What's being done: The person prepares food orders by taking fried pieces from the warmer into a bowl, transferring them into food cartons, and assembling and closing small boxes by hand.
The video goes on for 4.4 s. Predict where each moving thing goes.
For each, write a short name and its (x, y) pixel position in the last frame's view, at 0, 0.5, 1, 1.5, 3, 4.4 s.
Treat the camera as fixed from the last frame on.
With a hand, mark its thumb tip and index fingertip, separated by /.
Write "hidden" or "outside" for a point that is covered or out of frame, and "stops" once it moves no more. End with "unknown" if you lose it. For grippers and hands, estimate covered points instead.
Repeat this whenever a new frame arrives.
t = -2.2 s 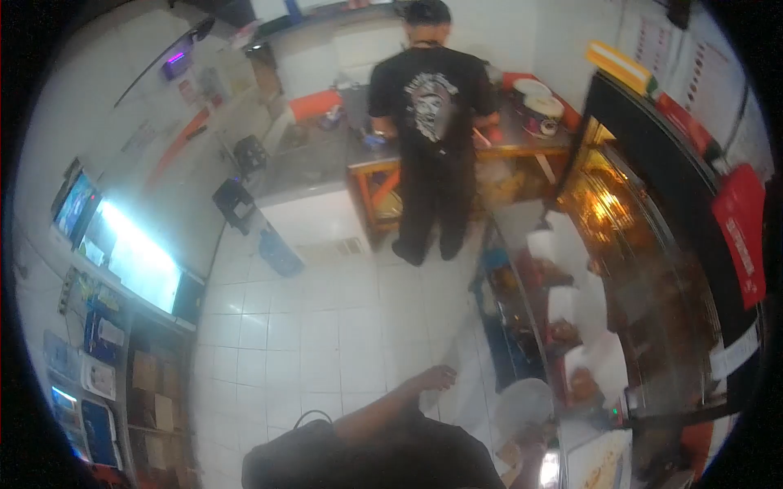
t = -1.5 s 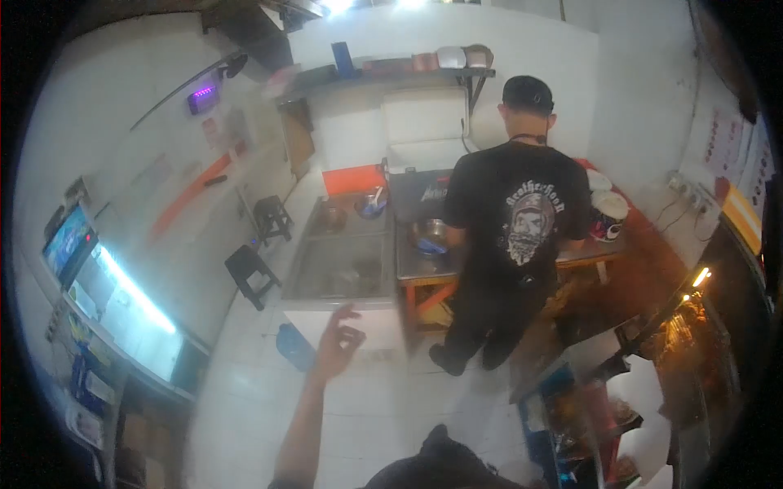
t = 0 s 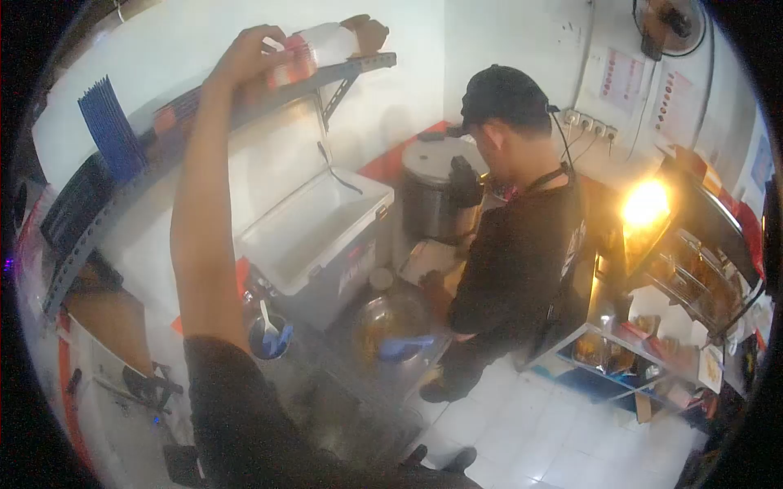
white carton with green and orange print: hidden hidden hidden (632, 452) (702, 364) (702, 366)

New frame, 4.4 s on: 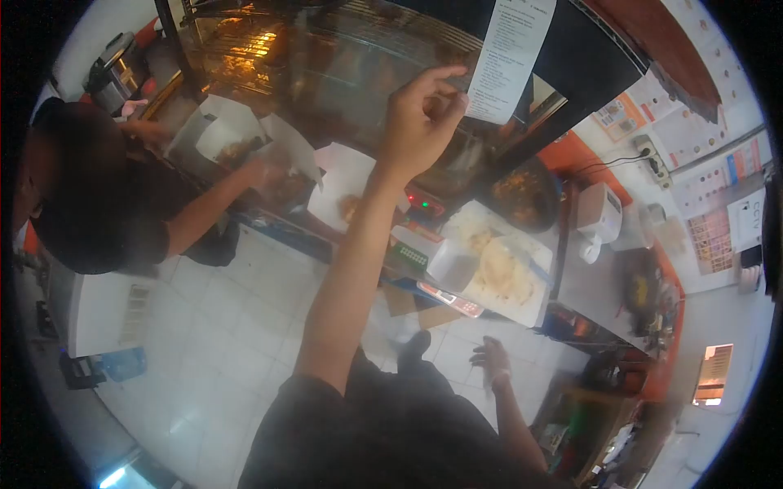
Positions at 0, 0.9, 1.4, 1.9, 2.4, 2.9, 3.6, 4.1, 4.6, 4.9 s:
translucent plastic bowl: (505, 265) (505, 265) (505, 265) (505, 265) (505, 265) (505, 265) (505, 265) (508, 275) (321, 308) (180, 222)
left hand: (466, 101)/(461, 72) (539, 6)/outside (463, 102)/(437, 49) (315, 296)/(305, 276) (370, 178)/(352, 138) (326, 312)/(322, 294) (406, 363)/(402, 357) (370, 401)/(359, 393) (300, 347)/(290, 316) (159, 248)/(156, 230)
right hand: (492, 343)/(486, 338) (497, 351)/(492, 349) (495, 349)/(490, 348) (478, 353)/(474, 349) (466, 343)/(462, 337) (467, 352)/(463, 349) (486, 314)/(482, 317) (521, 303)/(523, 295) (371, 297)/(361, 278) (231, 101)/(220, 76)

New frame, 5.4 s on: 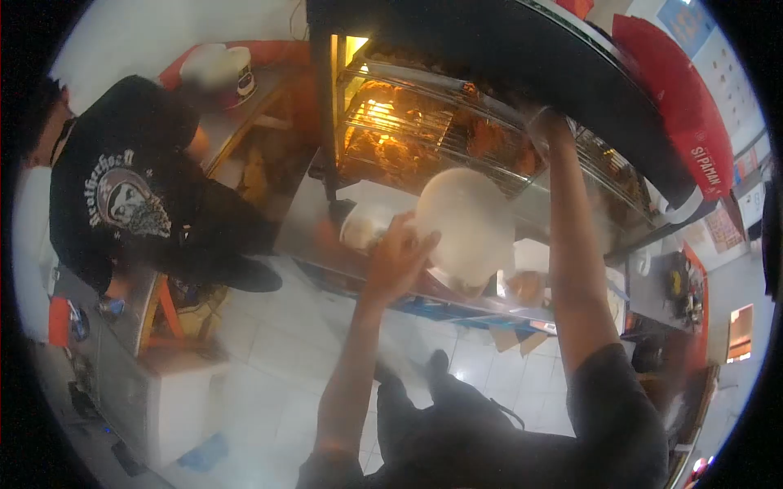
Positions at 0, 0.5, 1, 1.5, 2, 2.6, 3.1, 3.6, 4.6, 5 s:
translucent plastic bowl: (465, 224) (496, 162) (470, 145) (485, 150) (472, 153) (473, 148) (461, 144) (442, 143) (437, 208) (507, 369)
portion of fried pieces: hidden hidden hidden (507, 152) (495, 152) (481, 153) (468, 150) (449, 144) (449, 209) (505, 369)
left hand: (433, 236)/(417, 219) (471, 136)/(466, 141) (464, 124)/(459, 135) (473, 130)/(465, 134) (467, 132)/(460, 135) (448, 130)/(443, 138) (439, 125)/(434, 133) (427, 130)/(426, 133) (407, 213)/(392, 200) (458, 380)/(448, 364)
right hand: (515, 89)/(517, 74) (520, 105)/(521, 98) (508, 150)/(501, 124) (512, 99)/(511, 100) (504, 159)/(505, 138) (505, 109)/(511, 103) (503, 115)/(510, 82) (483, 126)/(482, 101) (514, 223)/(528, 195) (526, 380)/(521, 371)

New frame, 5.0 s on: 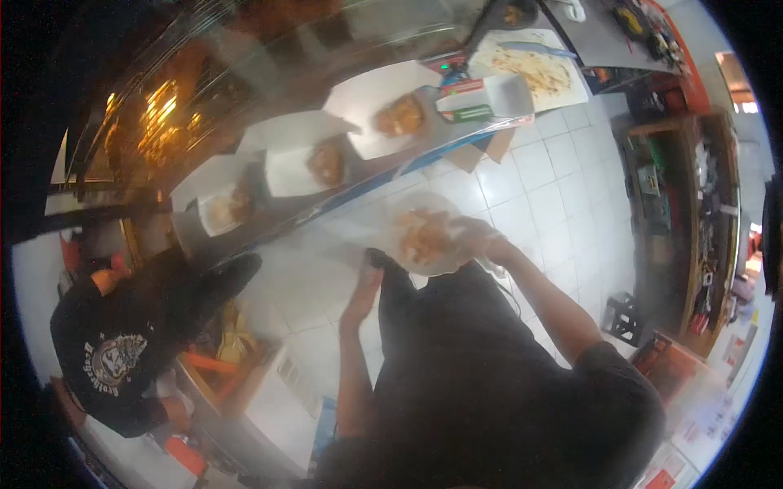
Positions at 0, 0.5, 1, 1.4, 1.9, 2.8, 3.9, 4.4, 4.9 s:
translucent plastic bowl: (426, 233) hidden hidden hidden (571, 170) (593, 114) (609, 26) (618, 23) (618, 18)
white carton with green and orange print: (483, 100) (483, 100) (483, 100) (483, 100) (483, 100) (462, 113) (559, 54) (569, 37) (570, 39)
portion of fried pieces: (422, 236) hidden hidden hidden (568, 172) (590, 115) (604, 24) (613, 34) (588, 35)
left hand: (379, 276)/(369, 258) (483, 310)/(472, 307) (523, 310)/(510, 315) (526, 315)/(517, 318) (517, 147)/(509, 158) (462, 130)/(455, 129) (582, 70)/(568, 63) (596, 49)/(583, 46) (594, 56)/(582, 51)
right hand: (456, 237)/(450, 223) (524, 124)/(521, 118) (528, 107)/(521, 106) (525, 109)/(519, 108) (594, 182)/(583, 177) (616, 129)/(607, 124) (628, 36)/(614, 27) (634, 49)/(628, 26) (627, 45)/(630, 25)

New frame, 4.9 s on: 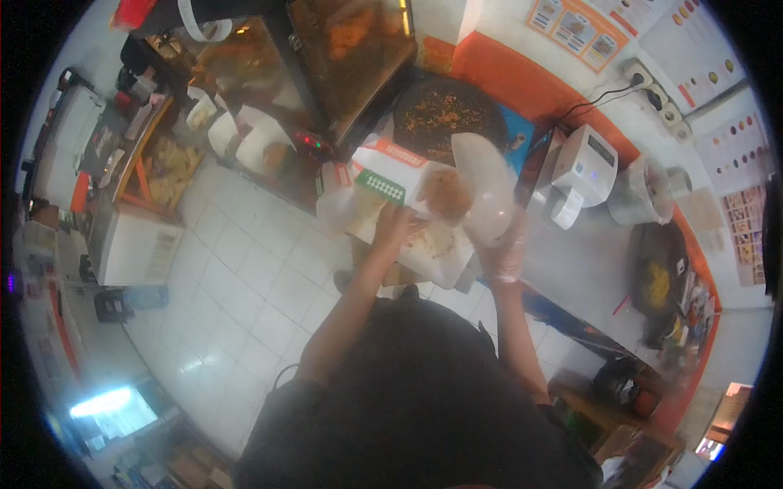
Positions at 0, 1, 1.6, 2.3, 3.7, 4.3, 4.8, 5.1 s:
translucent plastic bowl: (485, 186) (470, 222) (190, 163) (174, 92) (168, 60) (181, 38) outside outside
white carton with green and orange print: (410, 183) (476, 178) stops
portion of fried pieces: (445, 194) (413, 200) stops
portion of fried pieces: hidden hidden hidden hidden (166, 68) (178, 45) (208, 3) outside
left hand: (411, 212)/(412, 204) (331, 216)/(316, 211) (175, 176)/(175, 170) (162, 98)/(169, 96) (163, 62)/(173, 61) (173, 40)/(184, 39) outside outside
right hand: (471, 230)/(502, 206) (485, 249)/(487, 241) (214, 158)/(212, 142) (185, 27)/(194, 14) (170, 45)/(175, 34) (196, 3)/outside outside outside

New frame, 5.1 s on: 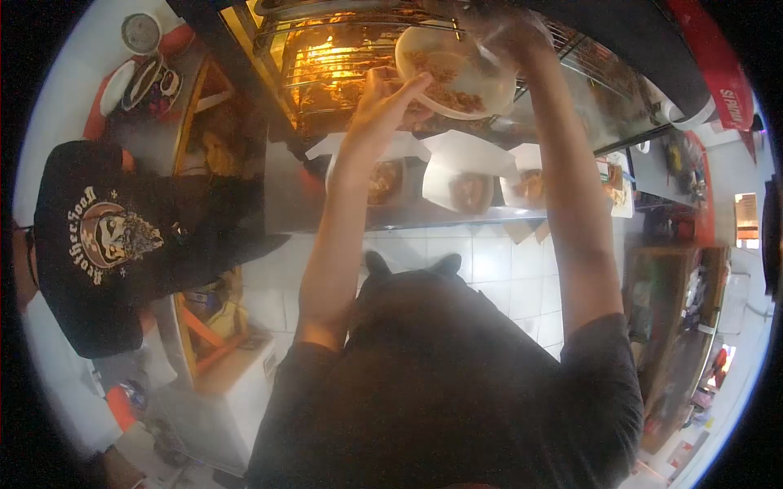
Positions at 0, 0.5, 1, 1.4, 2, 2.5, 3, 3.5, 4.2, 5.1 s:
translucent plastic bowl: (455, 72) (490, 62) (433, 79) (422, 94) (427, 94) (416, 100) (456, 192) (561, 276) hidden hidden
portion of fried pieces: (450, 93) (487, 79) (421, 95) (412, 111) (419, 111) (417, 117) (454, 203) (562, 281) hidden hidden
left hand: (426, 81)/(406, 72) (466, 65)/(437, 60) (403, 89)/(384, 80) (389, 110)/(373, 101) (400, 107)/(384, 103) (397, 126)/(379, 116) (431, 221)/(412, 195) (501, 322)/(494, 309) (480, 365)/(467, 361) (452, 386)/(442, 381)
right hand: (475, 13)/outside (507, 23)/outside (452, 4)/outside outside (479, 28)/(471, 7) (453, 150)/(452, 108) (496, 214)/(495, 184) (573, 281)/(571, 269) (576, 215)/(573, 214) (570, 230)/(566, 227)

